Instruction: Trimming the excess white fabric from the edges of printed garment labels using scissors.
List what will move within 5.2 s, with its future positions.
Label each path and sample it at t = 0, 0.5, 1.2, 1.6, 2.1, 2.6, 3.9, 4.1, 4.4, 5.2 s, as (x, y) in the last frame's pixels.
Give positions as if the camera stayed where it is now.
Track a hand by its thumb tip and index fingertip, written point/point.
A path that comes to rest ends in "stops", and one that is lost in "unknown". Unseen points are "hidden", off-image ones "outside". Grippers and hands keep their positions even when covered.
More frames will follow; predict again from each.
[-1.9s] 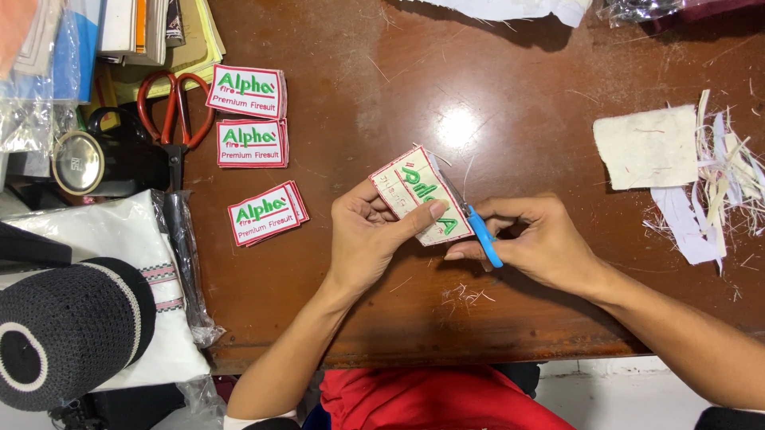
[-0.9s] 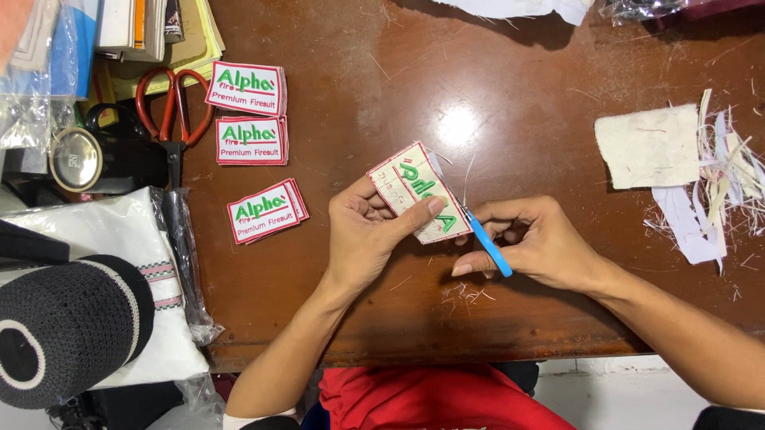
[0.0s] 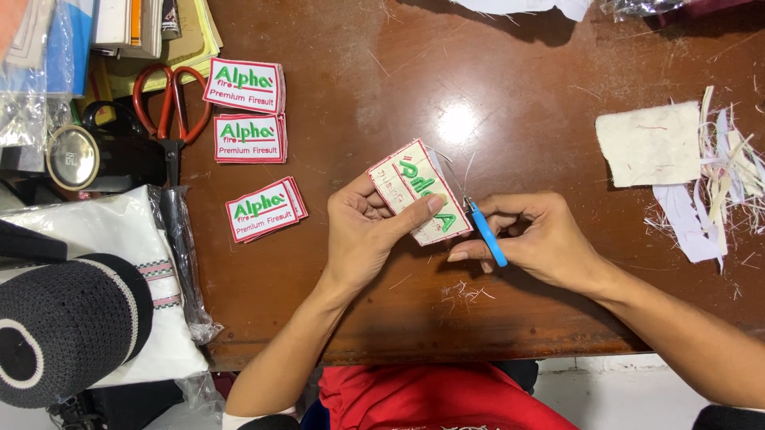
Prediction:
embroidered Alpha garment label: (420, 192) (423, 193) (425, 215) (427, 214) (429, 215) (433, 220) (433, 221) (419, 204) (423, 201) (432, 227)
small blue-handled scissors: (476, 214) (474, 218) (469, 224) (471, 221) (472, 222) (472, 222) (482, 205) (503, 180) (511, 182) (497, 198)
left hand: (444, 204)/(422, 178) (451, 200)/(431, 183) (423, 185)/(413, 174) (423, 182)/(412, 173) (426, 186)/(414, 175) (432, 191)/(421, 180) (433, 193)/(424, 181) (415, 181)/(405, 170) (418, 182)/(404, 172) (401, 167)/(415, 169)
right hand: (453, 259)/(455, 232) (452, 263)/(455, 238) (448, 272)/(451, 245) (454, 262)/(454, 244) (451, 261)/(453, 242) (457, 257)/(455, 240) (467, 237)/(468, 221) (459, 222)/(468, 203) (466, 211)/(480, 188) (476, 222)/(483, 199)

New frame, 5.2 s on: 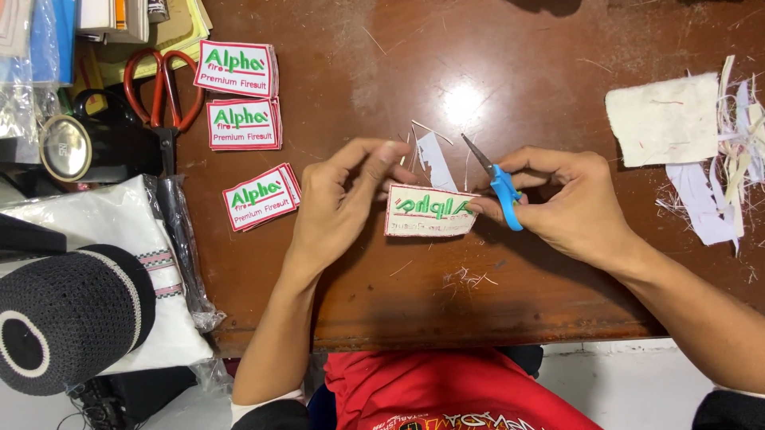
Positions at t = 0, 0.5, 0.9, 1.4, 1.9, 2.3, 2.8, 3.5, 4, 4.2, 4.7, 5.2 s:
embroidered Alpha garment label: (432, 211) (428, 215) (429, 215) (428, 233) (428, 234) (424, 194) (411, 204) stops
small blue-handled scissors: (498, 180) (495, 184) (496, 183) (484, 196) (488, 194) (501, 171) (468, 207) (468, 210) (465, 204) (465, 201) (473, 197) (466, 207)
left hand: (396, 149)/(412, 151) (403, 175)/(415, 187) (421, 191)/(420, 192) (406, 179)/(409, 184) (415, 170)/(410, 214) (423, 182)/(420, 166) (411, 182)/(409, 180) (416, 184)/(410, 186) (414, 184)/(409, 187) (414, 184)/(409, 187) (414, 180)/(409, 184) (419, 183)/(415, 183)
right hand: (477, 206)/(484, 181) (471, 215)/(484, 190) (472, 213)/(486, 190) (465, 227)/(471, 200) (468, 226)/(478, 197) (467, 206)/(479, 183) (453, 257)/(448, 223) (461, 243)/(459, 214) (468, 225)/(466, 203) (484, 216)/(466, 198) (487, 208)/(484, 205) (485, 221)/(472, 204)

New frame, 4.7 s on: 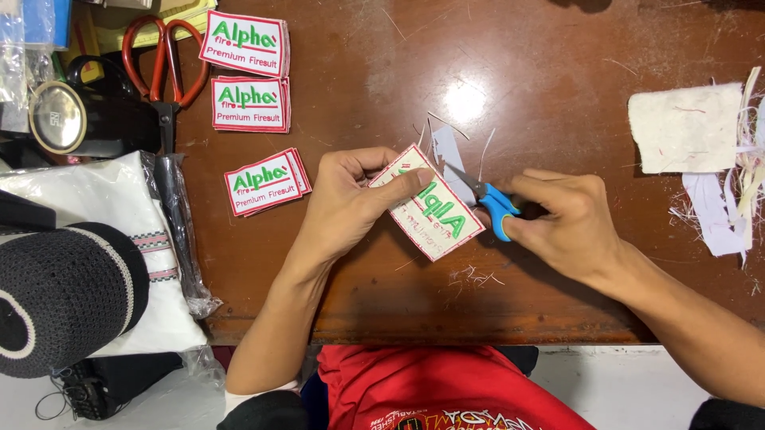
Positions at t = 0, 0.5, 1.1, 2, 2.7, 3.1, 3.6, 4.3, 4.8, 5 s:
embroidered Alpha garment label: (427, 203) (431, 202) (435, 205) (441, 209) (446, 215) (449, 218) (438, 195) (453, 229) (459, 213) (463, 189)
small blue-handled scissors: (489, 197) (482, 206) (482, 210) (484, 209) (485, 208) (485, 208) (552, 146) (514, 186) (539, 167) (568, 147)
left hand: (435, 177)/(429, 180) (441, 180)/(435, 180) (445, 182)/(440, 179) (450, 187)/(446, 186) (455, 194)/(452, 189) (460, 198)/(457, 193) (436, 175)/(438, 174) (470, 203)/(473, 198) (453, 177)/(455, 163) (466, 206)/(456, 172)
right hand: (502, 209)/(500, 205) (500, 223)/(489, 204) (480, 239)/(481, 211) (495, 232)/(487, 212) (498, 230)/(487, 213) (496, 232)/(489, 212) (499, 183)/(511, 177) (479, 215)/(490, 193) (494, 198)/(509, 177) (509, 175)/(531, 165)

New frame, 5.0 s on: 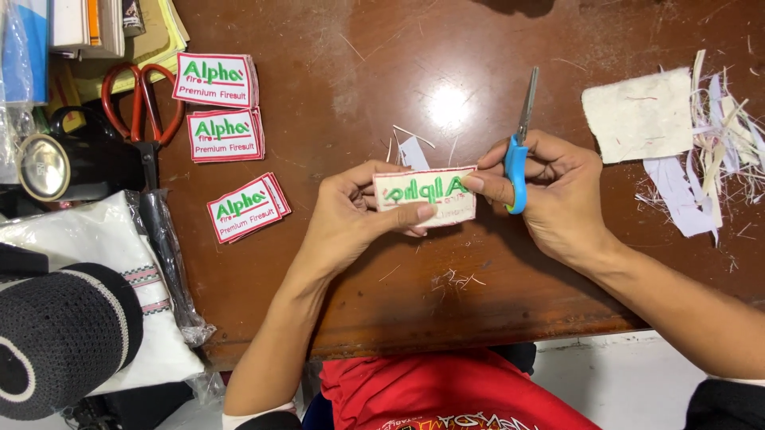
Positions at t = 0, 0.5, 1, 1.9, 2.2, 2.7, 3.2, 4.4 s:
embroidered Alpha garment label: (426, 197) (415, 206) (404, 214) (415, 218) (413, 220) (414, 218) (416, 222) (395, 196)
small blue-handled scissors: (518, 148) (519, 172) (477, 189) (455, 219) (455, 218) (457, 215) (455, 215) (483, 174)
left hand: (428, 213)/(419, 182) (380, 150)/(442, 183) (414, 200)/(414, 175) (413, 193)/(406, 183) (415, 194)/(407, 182) (414, 193)/(408, 180) (422, 196)/(415, 182) (393, 182)/(384, 171)
right hand: (467, 180)/(487, 168) (466, 205)/(484, 180) (448, 238)/(459, 212) (442, 259)/(446, 244) (445, 258)/(445, 241) (443, 255)/(446, 243) (448, 246)/(442, 239) (451, 204)/(456, 196)

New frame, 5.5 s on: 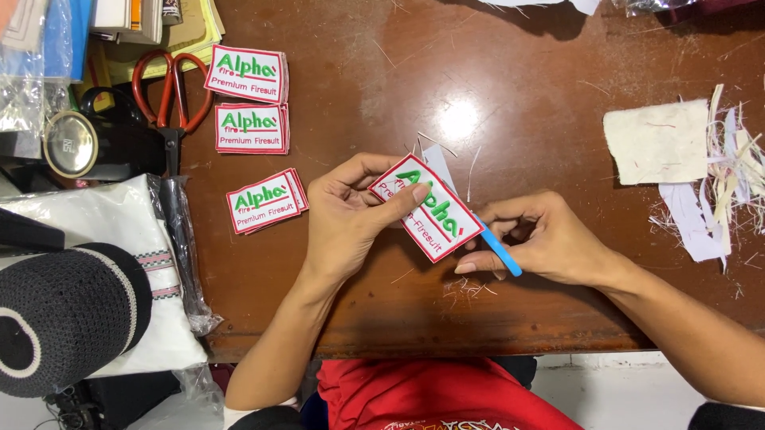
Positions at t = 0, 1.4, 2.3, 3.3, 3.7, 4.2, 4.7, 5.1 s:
embroidered Alpha garment label: (426, 208) (420, 204) (444, 190) (449, 183) (460, 173) (461, 179) (460, 185) (471, 217)
small blue-handled scissors: (486, 234) (481, 222) (538, 167) (530, 168) (545, 157) (539, 165) (536, 176) (532, 181)
left hand: (426, 187)/(412, 163) (421, 186)/(406, 160) (428, 187)/(415, 157) (405, 166)/(411, 141) (365, 204)/(380, 179) (493, 216)/(477, 201) (481, 216)/(489, 212) (482, 225)/(485, 222)
right hand: (458, 274)/(455, 250) (461, 264)/(465, 244) (490, 198)/(509, 185) (484, 201)/(492, 188) (500, 179)/(507, 173) (494, 191)/(498, 177) (496, 198)/(497, 188) (487, 207)/(496, 194)

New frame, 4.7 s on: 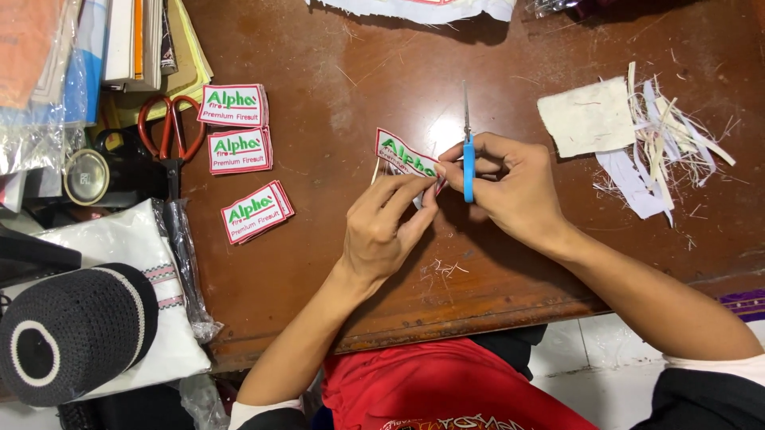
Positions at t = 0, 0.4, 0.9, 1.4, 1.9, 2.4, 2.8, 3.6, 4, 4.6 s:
embroidered Alpha garment label: (409, 165) (422, 191) (385, 190) (381, 188) (380, 189) (376, 185) (418, 178) (414, 200) (405, 174) (401, 163)
small blue-handled scissors: (469, 148) (465, 152) (456, 189) (437, 204) (438, 204) (443, 195) (481, 136) (469, 148) (443, 200) (440, 202)
left hand: (432, 191)/(436, 184) (433, 198)/(434, 194) (388, 173)/(384, 164) (385, 172)/(381, 163) (384, 172)/(382, 162) (376, 167)/(373, 159) (403, 168)/(401, 162) (411, 182)/(416, 161) (394, 162)/(386, 142) (392, 170)/(386, 150)
right hand: (438, 171)/(440, 164) (432, 179)/(439, 169) (437, 238)/(440, 216) (424, 248)/(441, 247) (426, 249)/(440, 247) (424, 239)/(432, 232) (441, 166)/(451, 149) (438, 181)/(443, 170) (431, 242)/(433, 229) (428, 245)/(434, 239)

